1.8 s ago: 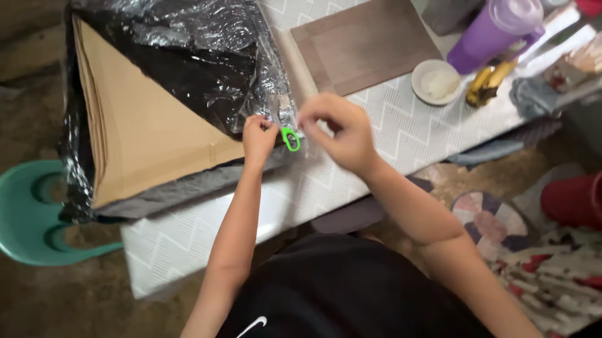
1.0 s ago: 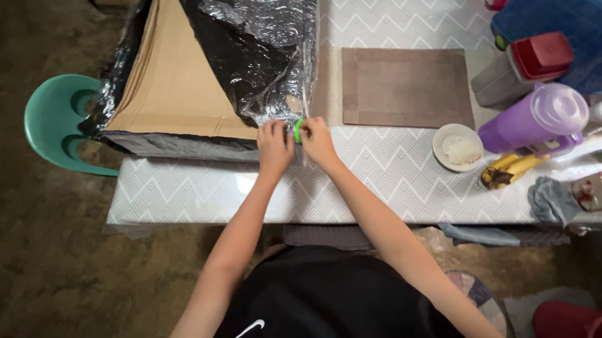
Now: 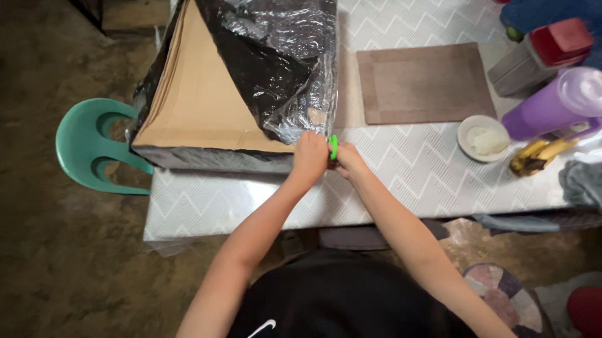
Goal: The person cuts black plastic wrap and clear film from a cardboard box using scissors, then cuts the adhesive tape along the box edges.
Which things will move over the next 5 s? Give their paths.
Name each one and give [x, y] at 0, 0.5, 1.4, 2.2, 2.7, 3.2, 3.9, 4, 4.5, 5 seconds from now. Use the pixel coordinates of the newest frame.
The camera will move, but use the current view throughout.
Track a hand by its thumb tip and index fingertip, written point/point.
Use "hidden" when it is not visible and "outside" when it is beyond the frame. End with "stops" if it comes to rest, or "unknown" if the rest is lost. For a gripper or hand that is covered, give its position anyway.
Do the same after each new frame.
green-handled scissors: [333, 146] [280, 192] [294, 230] [266, 210] [249, 205] [251, 200] [261, 203] [259, 203] [260, 196] [266, 198]
large cardboard box: [243, 75] [246, 86] [252, 95] [241, 84] stops
black plastic wrap with clear film: [282, 64] [278, 85] [285, 99] [287, 92] [261, 91] [258, 92] [253, 90] [253, 92] [254, 88] [254, 83]
left hand: [323, 148]/[320, 143] [267, 196]/[261, 182] [265, 173]/[251, 128] [267, 172]/[254, 137] [255, 172]/[252, 144] [254, 167]/[256, 145] [237, 168]/[247, 156] [242, 171]/[258, 160] [257, 161]/[264, 159] [266, 165]/[275, 146]
right hand: [327, 144]/[327, 148] [270, 192]/[272, 192] [291, 229]/[286, 244] [280, 198]/[255, 215] [263, 198]/[240, 211] [261, 193]/[242, 206] [270, 195]/[252, 212] [267, 194]/[250, 210] [270, 186]/[250, 202] [276, 192]/[258, 209]

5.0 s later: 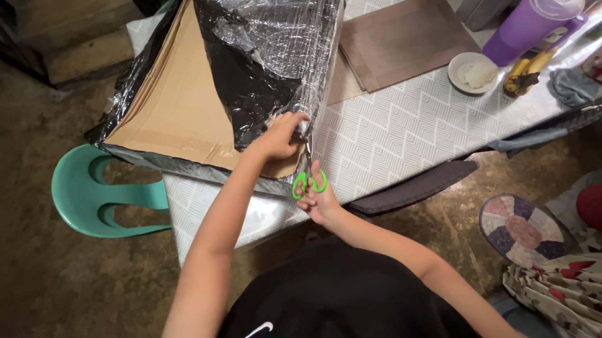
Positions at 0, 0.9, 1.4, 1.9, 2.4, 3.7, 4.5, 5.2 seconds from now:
green-handled scissors: [309, 173] [310, 161] [318, 145] [327, 149] [320, 137] [339, 145] [332, 122] [301, 178]
large cardboard box: [226, 86] [226, 86] [226, 86] [228, 83] [237, 86] [253, 75] [250, 80] [265, 92]
black plastic wrap with clear film: [269, 64] [272, 62] [277, 58] [276, 48] [284, 47] [288, 53] [282, 59] [299, 83]
left hand: [299, 142]/[304, 120] [293, 126]/[301, 122] [297, 130]/[306, 116] [306, 117]/[309, 110] [308, 112]/[310, 106] [333, 128]/[316, 119] [317, 129]/[314, 129] [284, 175]/[281, 170]
right hand: [320, 161]/[304, 184] [320, 148]/[303, 169] [326, 132]/[312, 152] [336, 135]/[322, 161] [333, 125]/[313, 146] [335, 147]/[337, 159] [320, 116]/[323, 127] [289, 177]/[294, 175]

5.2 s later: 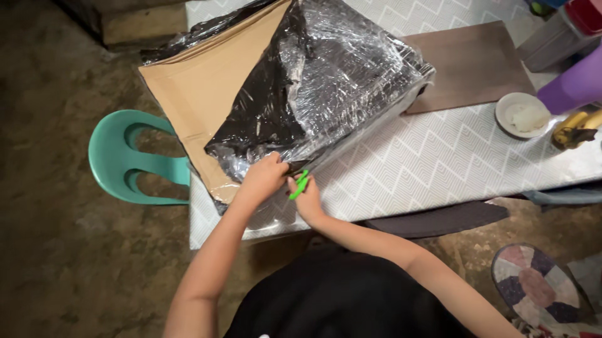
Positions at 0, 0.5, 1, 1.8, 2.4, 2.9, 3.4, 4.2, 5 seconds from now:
green-handled scissors: [301, 183] [316, 196] [297, 185] [304, 166] [310, 165] [317, 163] [326, 170] [324, 152] [337, 156]
large cardboard box: [275, 94] [262, 90] stops
black plastic wrap with clear film: [315, 89] [313, 87] [305, 86] [305, 86] [307, 85] [306, 83] [304, 83] [310, 79] [309, 74]
left hand: [284, 177]/[281, 172] [296, 154]/[301, 146] [292, 148]/[289, 149] [285, 144]/[285, 140] [311, 141]/[309, 138] [307, 136]/[306, 134] [322, 137]/[319, 124] [322, 126]/[322, 125] [331, 127]/[335, 108]
right hand: [289, 180]/[295, 179] [315, 199]/[307, 205] [308, 180]/[282, 191] [314, 161]/[296, 171] [324, 158]/[300, 169] [331, 159]/[310, 169] [339, 165]/[314, 178] [342, 148]/[315, 155] [349, 154]/[326, 163]

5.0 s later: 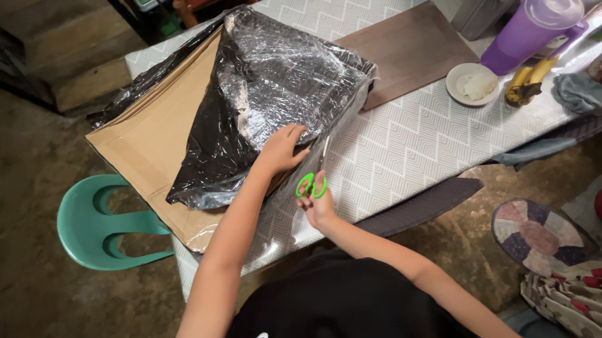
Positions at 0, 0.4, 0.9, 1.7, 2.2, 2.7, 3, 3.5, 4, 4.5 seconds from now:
green-handled scissors: [316, 176] [315, 176] [311, 162] [306, 162] [308, 161] [307, 153] [310, 161] [320, 146] [323, 151] [323, 152]
left hand: [304, 149]/[302, 130] [305, 135]/[304, 132] [306, 140]/[305, 138] [307, 139]/[311, 134] [311, 135]/[314, 132] [312, 129]/[313, 127] [312, 129]/[313, 125] [312, 125]/[311, 120] [317, 129]/[322, 112] [318, 112]/[320, 109]
right hand: [327, 171]/[307, 184] [330, 171]/[307, 188] [325, 155]/[302, 167] [315, 154]/[298, 167] [315, 147]/[295, 166] [323, 145]/[300, 160] [320, 155]/[300, 171] [336, 137]/[312, 153] [336, 142]/[316, 159] [332, 147]/[314, 167]

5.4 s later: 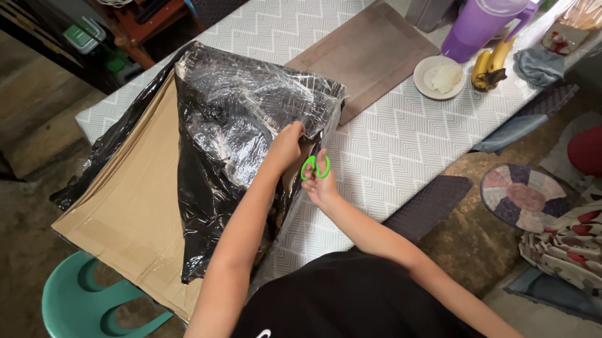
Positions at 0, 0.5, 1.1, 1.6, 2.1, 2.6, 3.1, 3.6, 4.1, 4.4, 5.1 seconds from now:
green-handled scissors: [316, 160] [335, 179] [327, 130] [327, 157] [331, 209] [297, 250] [297, 232] [300, 232] [306, 225] [305, 231] [313, 218]
large cardboard box: [202, 174] [202, 174] [205, 170] [201, 182] [193, 194] [172, 206] stops
black plastic wrap with clear film: [245, 139] [245, 136] [247, 139] [244, 157] [244, 173] [232, 175] [225, 179] stops
left hand: [296, 138]/[301, 132] [322, 145]/[306, 130] [317, 146]/[309, 140] [311, 172]/[307, 170] [303, 202]/[302, 194] [298, 198]/[297, 190] [291, 200]/[290, 197] [285, 198]/[288, 194] [287, 193]/[291, 185] [306, 198]/[310, 184] [307, 189]/[305, 185]
right hand: [327, 151]/[310, 170] [336, 169]/[324, 184] [318, 128]/[322, 137] [319, 155]/[326, 160] [319, 204]/[321, 212] [303, 252]/[286, 265] [312, 228]/[288, 239] [316, 226]/[291, 240] [322, 221]/[299, 234] [323, 226]/[294, 239] [333, 213]/[305, 227]

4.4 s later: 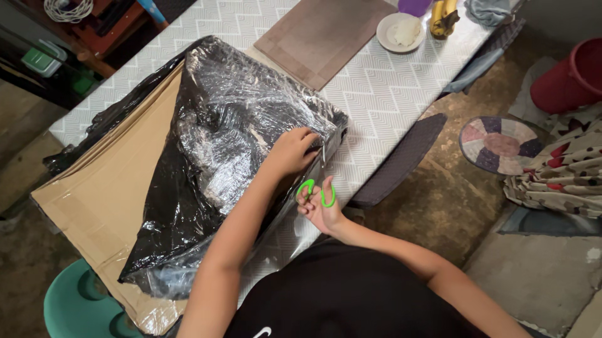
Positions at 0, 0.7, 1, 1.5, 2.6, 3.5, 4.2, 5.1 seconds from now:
green-handled scissors: [318, 184] [323, 172] [330, 173] [329, 177] [336, 167] [340, 154] [346, 152] [361, 131]
large cardboard box: [186, 178] [186, 178] [186, 178] [186, 178] [186, 178] [186, 178] [186, 178] [207, 144]
black plastic wrap with clear film: [231, 150] [232, 150] [232, 151] [232, 152] [232, 152] [234, 146] [230, 144] [243, 122]
left hand: [313, 154]/[315, 139] [312, 146]/[310, 143] [310, 140]/[306, 137] [323, 139]/[326, 130] [324, 136]/[327, 120] [326, 120]/[328, 114] [326, 120]/[332, 116] [327, 108]/[331, 102]
right hand: [333, 175]/[309, 194] [341, 163]/[317, 182] [344, 166]/[326, 185] [344, 170]/[321, 191] [351, 161]/[331, 182] [353, 151]/[335, 170] [363, 147]/[343, 170] [370, 117]/[366, 144]

